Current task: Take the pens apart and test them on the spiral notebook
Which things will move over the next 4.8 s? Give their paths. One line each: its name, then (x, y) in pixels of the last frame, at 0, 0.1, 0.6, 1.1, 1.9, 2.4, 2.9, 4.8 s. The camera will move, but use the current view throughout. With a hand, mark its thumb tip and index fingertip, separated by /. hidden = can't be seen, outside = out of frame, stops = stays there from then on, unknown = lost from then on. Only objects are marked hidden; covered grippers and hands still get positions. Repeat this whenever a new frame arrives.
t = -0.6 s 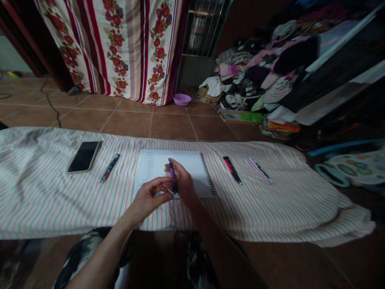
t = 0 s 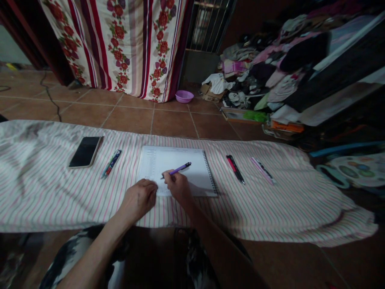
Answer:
purple pen: (176, 170) (176, 170) (174, 170) (176, 169) (179, 166) (196, 166) hidden (239, 169)
left hand: (154, 191)/(158, 194) (153, 192)/(157, 196) (152, 192)/(158, 196) (153, 191)/(158, 194) (155, 189)/(157, 193) (159, 186)/(157, 190) (158, 187)/(157, 190) (154, 186)/(157, 185)
right hand: (166, 173)/(163, 176) (164, 173)/(162, 176) (164, 175)/(161, 179) (165, 173)/(163, 176) (171, 169)/(169, 176) (184, 170)/(182, 171) unknown

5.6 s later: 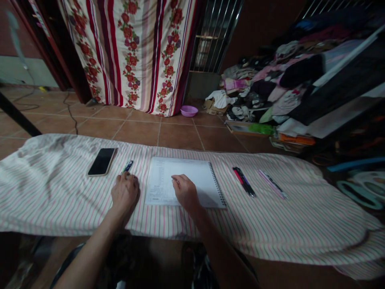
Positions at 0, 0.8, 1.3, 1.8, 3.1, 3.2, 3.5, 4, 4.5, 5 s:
blue and red patterned pen: (127, 169) (133, 172) (140, 168) (153, 171) (167, 171) (168, 171) (167, 170) (167, 171) (169, 179) (169, 180)
left hand: (136, 179)/(135, 179) (132, 176)/(129, 177) (142, 172)/(140, 173) (154, 175)/(155, 170) (163, 177)/(162, 171) (162, 176)/(162, 171) (159, 176)/(160, 171) (156, 176)/(158, 171) (165, 184)/(167, 182) (164, 184)/(165, 184)
right hand: (174, 180)/(171, 178) (178, 178)/(174, 177) (180, 178)/(175, 176) (173, 178)/(171, 175) (181, 169)/(180, 167) (181, 169)/(180, 167) (181, 169)/(179, 166) (181, 169)/(177, 167) (178, 171)/(175, 172) (177, 173)/(176, 173)

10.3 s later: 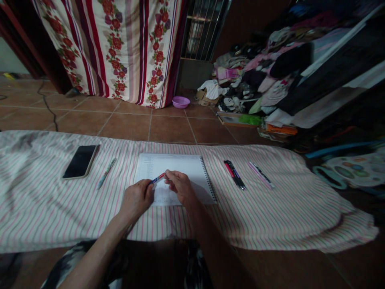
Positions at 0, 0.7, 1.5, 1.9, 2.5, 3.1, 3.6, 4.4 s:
blue and red patterned pen: (156, 180) (156, 180) (157, 181) (160, 185) (159, 246) outside outside outside
left hand: (151, 185)/(152, 186) (152, 185)/(152, 187) (152, 185)/(152, 186) (153, 191)/(155, 192) (147, 255)/(151, 242) outside outside outside
right hand: (165, 170)/(166, 177) (166, 170)/(166, 177) (166, 170)/(167, 177) (170, 172)/(169, 180) (186, 243)/(181, 237) outside unknown

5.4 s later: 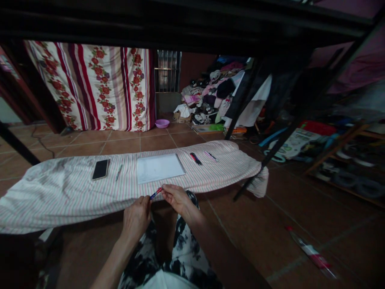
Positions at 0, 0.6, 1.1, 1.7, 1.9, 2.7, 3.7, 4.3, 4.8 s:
blue and red patterned pen: (154, 194) (154, 192) (152, 189) (153, 181) (153, 178) (152, 173) (154, 170) stops
left hand: (149, 202)/(149, 203) (150, 199)/(150, 199) (147, 196)/(148, 197) (149, 186)/(149, 187) (150, 183)/(150, 185) (149, 177)/(149, 179) (151, 173)/(152, 175) (152, 170)/(152, 173) (152, 170)/(152, 170)
right hand: (162, 185)/(165, 188) (162, 184)/(164, 186) (161, 181)/(163, 181) (160, 174)/(162, 174) (161, 171)/(163, 173) (159, 167)/(160, 167) (162, 164)/(162, 164) (163, 162)/(164, 163) (164, 161)/(165, 163)

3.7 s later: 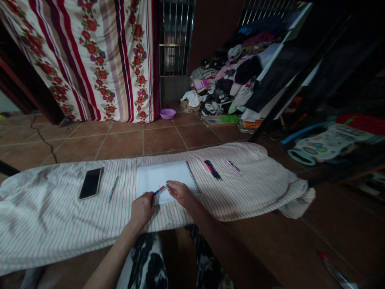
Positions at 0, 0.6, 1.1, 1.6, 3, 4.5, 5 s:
small clear pen tip cap: (168, 185) (169, 181) (171, 180) hidden (180, 175) (181, 179) (184, 179)
left hand: (153, 197)/(154, 196) (154, 191)/(155, 193) (154, 190)/(154, 188) stops

